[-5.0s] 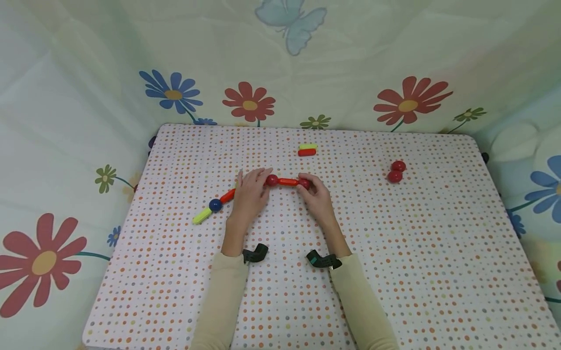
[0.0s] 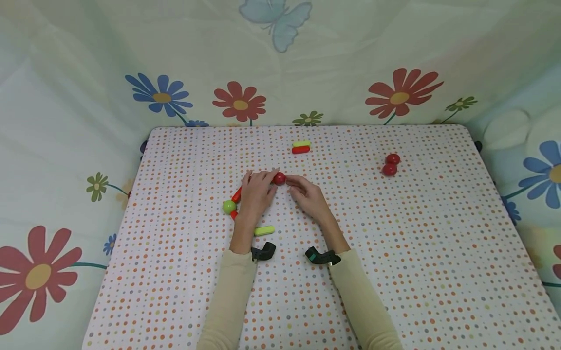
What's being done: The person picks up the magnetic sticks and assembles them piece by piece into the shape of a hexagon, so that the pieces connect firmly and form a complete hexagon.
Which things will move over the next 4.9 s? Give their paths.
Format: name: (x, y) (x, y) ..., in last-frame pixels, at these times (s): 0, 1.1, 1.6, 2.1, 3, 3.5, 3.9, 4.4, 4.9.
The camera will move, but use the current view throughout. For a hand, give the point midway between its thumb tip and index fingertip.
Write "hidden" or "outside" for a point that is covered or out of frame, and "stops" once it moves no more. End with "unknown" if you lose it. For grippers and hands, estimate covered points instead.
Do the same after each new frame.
red magnetic ball: (280, 178) (275, 177) (275, 177) (275, 177) (277, 178) (276, 178) (277, 178) (268, 174) (262, 173)
red magnetic stick: (301, 150) (301, 150) (301, 152) (301, 162) (293, 177) (292, 178) (291, 179) (281, 177) (282, 178)
right hand: (300, 182) (314, 161) (313, 154) (310, 160) (304, 175) stops

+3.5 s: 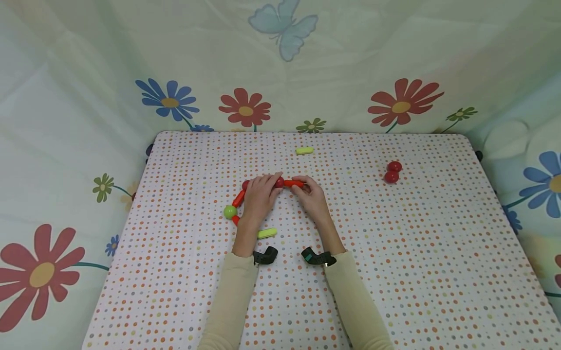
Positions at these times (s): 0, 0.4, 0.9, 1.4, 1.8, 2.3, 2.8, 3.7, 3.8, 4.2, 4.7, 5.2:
chain of colored magnetic sticks and balls: (230, 212) (230, 212) (226, 215) (226, 215) (222, 219) stops
red magnetic ball: (280, 183) (280, 182) (271, 178) (266, 177) (262, 177) stops
red magnetic stick: (295, 183) (294, 183) (284, 181) (285, 183) (276, 179) stops
red magnetic ball: (391, 177) (391, 177) (391, 177) (391, 177) (391, 177) (391, 177) (391, 177) (383, 180) (382, 180) (378, 181) (330, 174) (299, 181)
left hand: (294, 180) (294, 180) (285, 177) (293, 183) (283, 178) stops
right hand: (304, 182) (304, 183) (304, 181) (304, 182) (304, 182) (305, 181) (314, 179) (390, 174) (391, 174) (390, 176) (340, 171) (308, 179)

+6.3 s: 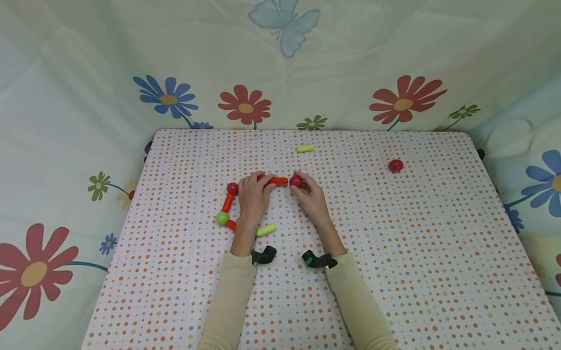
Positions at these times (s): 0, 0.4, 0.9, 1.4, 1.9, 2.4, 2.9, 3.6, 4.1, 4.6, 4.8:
chain of colored magnetic sticks and balls: (222, 219) (221, 218) (221, 220) (218, 225) (219, 224) (217, 229) (214, 234) (214, 233) (214, 246) stops
red magnetic ball: (260, 178) (260, 178) (257, 177) (252, 179) (247, 180) (241, 181) (233, 183) (233, 183) hidden hidden hidden
red magnetic stick: (278, 180) (278, 181) (275, 179) (267, 179) (271, 178) (265, 179) (256, 179) (252, 181) stops
red magnetic ball: (295, 181) (294, 180) (291, 178) (282, 177) (282, 177) (275, 178) (265, 176) (266, 177) (259, 176) stops
left hand: (286, 179) (286, 179) (283, 178) (275, 177) (284, 177) (278, 179) (269, 177) (270, 180) (263, 182) stops

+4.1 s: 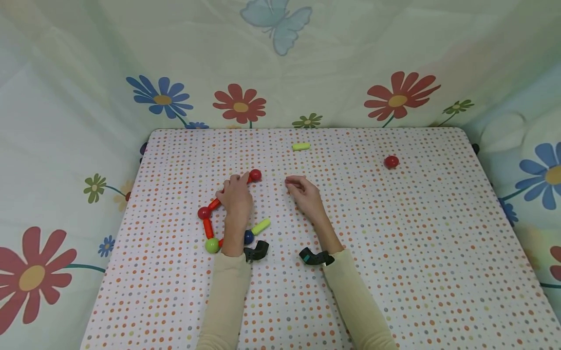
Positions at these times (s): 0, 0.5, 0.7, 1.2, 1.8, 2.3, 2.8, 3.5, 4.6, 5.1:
red magnetic ball: hidden hidden hidden hidden hidden (222, 186) (222, 186) hidden (209, 194) (209, 194)
red magnetic ball: (255, 175) (254, 176) (255, 176) (254, 176) (254, 176) (254, 173) (254, 173) (258, 175) (234, 175) (236, 175)
yellow-green magnetic stick: (301, 146) (301, 146) (301, 146) (301, 146) (297, 153) (279, 172) (273, 176) (272, 181) (251, 177) (252, 178)
left hand: (259, 181) (259, 181) (257, 180) (258, 179) (260, 178) (260, 177) (260, 176) (269, 175) (255, 176) (259, 176)
right hand: (299, 182) (299, 181) (300, 181) (311, 159) (310, 153) (292, 173) (286, 177) (284, 181) (302, 171) (353, 158)

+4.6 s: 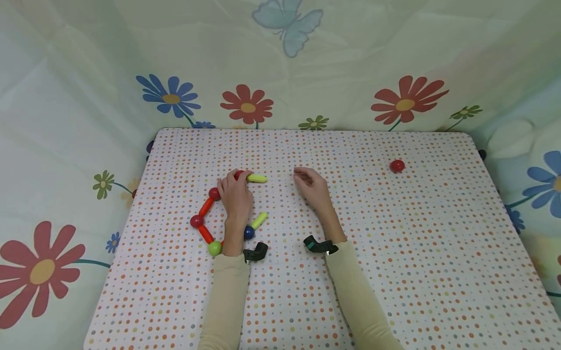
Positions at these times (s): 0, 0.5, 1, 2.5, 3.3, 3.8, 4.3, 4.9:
red magnetic ball: (397, 166) (397, 166) (397, 166) (393, 165) (370, 159) (274, 181) stops
right hand: (307, 173) (359, 161) (362, 162) (402, 156) (379, 154) (285, 179) stops

